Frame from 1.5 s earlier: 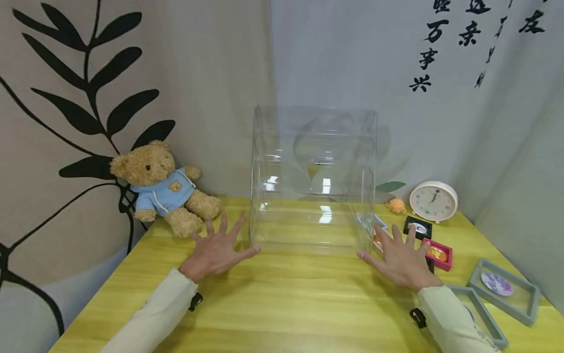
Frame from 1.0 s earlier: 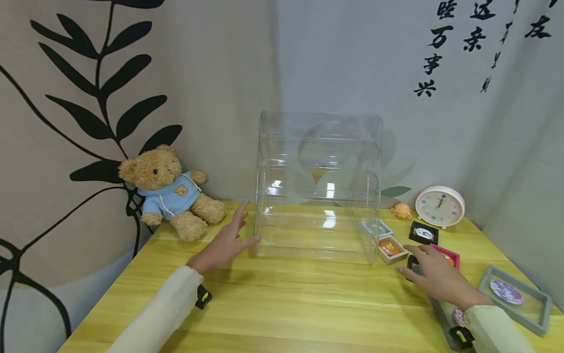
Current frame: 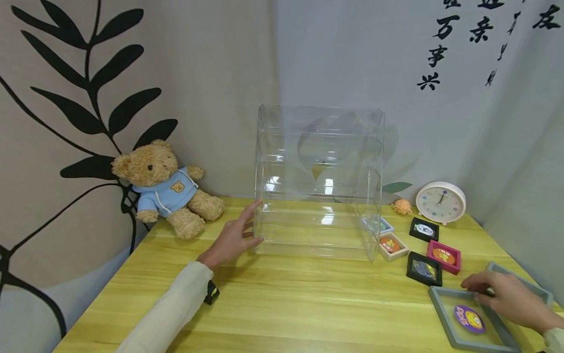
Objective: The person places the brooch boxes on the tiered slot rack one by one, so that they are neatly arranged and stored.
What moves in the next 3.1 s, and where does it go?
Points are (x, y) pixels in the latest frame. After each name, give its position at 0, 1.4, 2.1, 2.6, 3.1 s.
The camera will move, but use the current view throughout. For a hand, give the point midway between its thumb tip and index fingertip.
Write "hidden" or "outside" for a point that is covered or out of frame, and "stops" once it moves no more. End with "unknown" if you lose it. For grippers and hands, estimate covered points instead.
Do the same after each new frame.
gray box with purple and yellow brooch: (470, 319) (408, 201) (330, 100) (309, 104) (299, 111)
right hand: (462, 293) (420, 176) (342, 87) (316, 92) (310, 96)

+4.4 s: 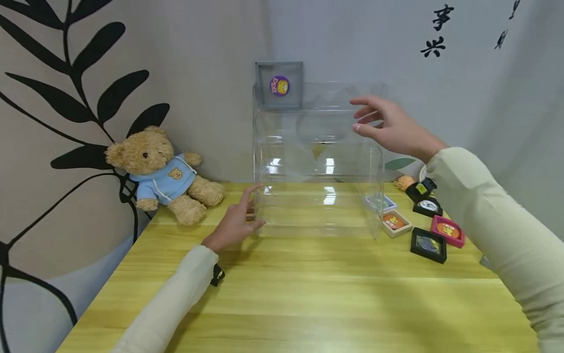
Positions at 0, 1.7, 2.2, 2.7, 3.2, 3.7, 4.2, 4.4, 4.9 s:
gray box with lavender brooch: hidden hidden hidden (497, 233) (448, 214) (390, 169) (363, 116) (356, 85) (338, 71)

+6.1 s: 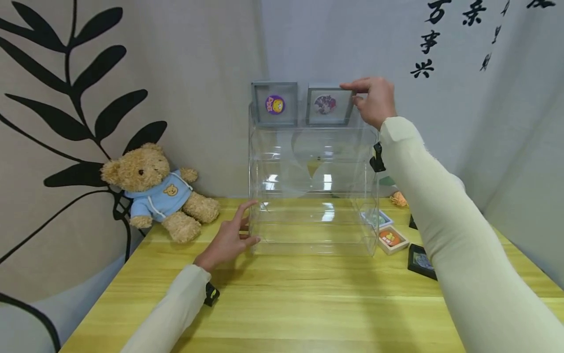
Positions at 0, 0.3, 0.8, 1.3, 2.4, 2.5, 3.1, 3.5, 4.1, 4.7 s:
pink box with orange brooch: (444, 248) (444, 248) (444, 248) (444, 248) (450, 245) (451, 243) (452, 224) (422, 197) (365, 159) (332, 133)
right hand: (341, 92) (339, 93) (362, 120) (409, 193) (448, 247) (449, 246) (449, 224) (419, 196) (363, 156) (328, 129)

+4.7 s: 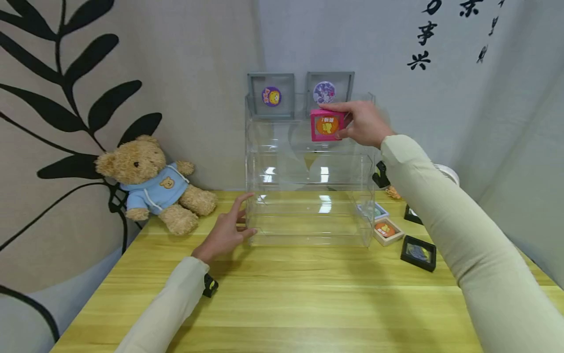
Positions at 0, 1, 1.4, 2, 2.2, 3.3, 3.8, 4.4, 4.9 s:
pink box with orange brooch: (328, 126) (283, 136) (271, 136) (264, 136) stops
right hand: (324, 122) (281, 126) (275, 132) (309, 143) (349, 159) (416, 213) (418, 213) (418, 218) (414, 209)

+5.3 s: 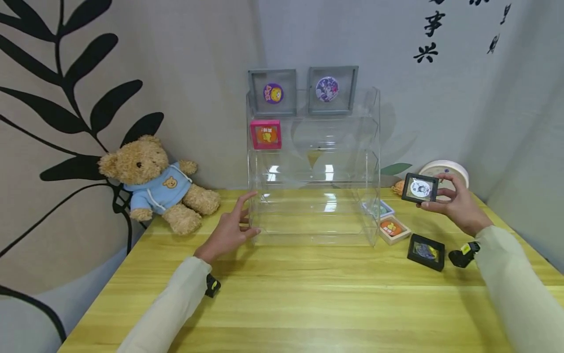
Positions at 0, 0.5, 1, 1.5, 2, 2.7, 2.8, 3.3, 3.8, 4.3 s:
black box with white brooch: (420, 188) (403, 167) (366, 137) (330, 121) (304, 132) (297, 134) stops
black box with blue and yellow brooch: (426, 252) (426, 252) (426, 252) (426, 252) (426, 252) (426, 252) (426, 252) (426, 252) (424, 252) (425, 231)
right hand: (421, 190) (408, 161) (372, 128) (332, 113) (302, 124) (305, 127) (318, 136) (397, 219) (429, 247) (428, 224)

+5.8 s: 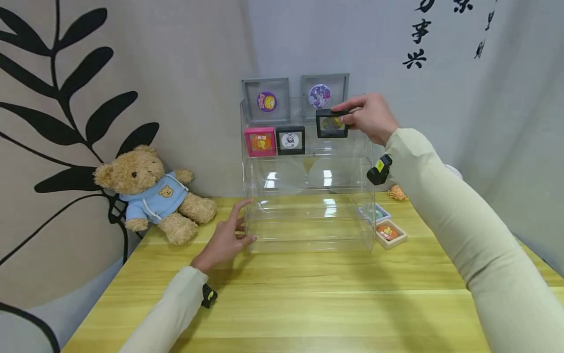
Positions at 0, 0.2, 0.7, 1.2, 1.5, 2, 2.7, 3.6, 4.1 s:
black box with blue and yellow brooch: (332, 124) (325, 127) (320, 139) stops
pale blue box with teal brooch: (375, 213) (375, 213) (375, 213) (375, 213) (375, 213) (375, 213) (373, 212) (391, 205) (404, 178)
right hand: (330, 116) (323, 120) (321, 131) (346, 135) (375, 157) (377, 200) (375, 208) (385, 206) (401, 178)

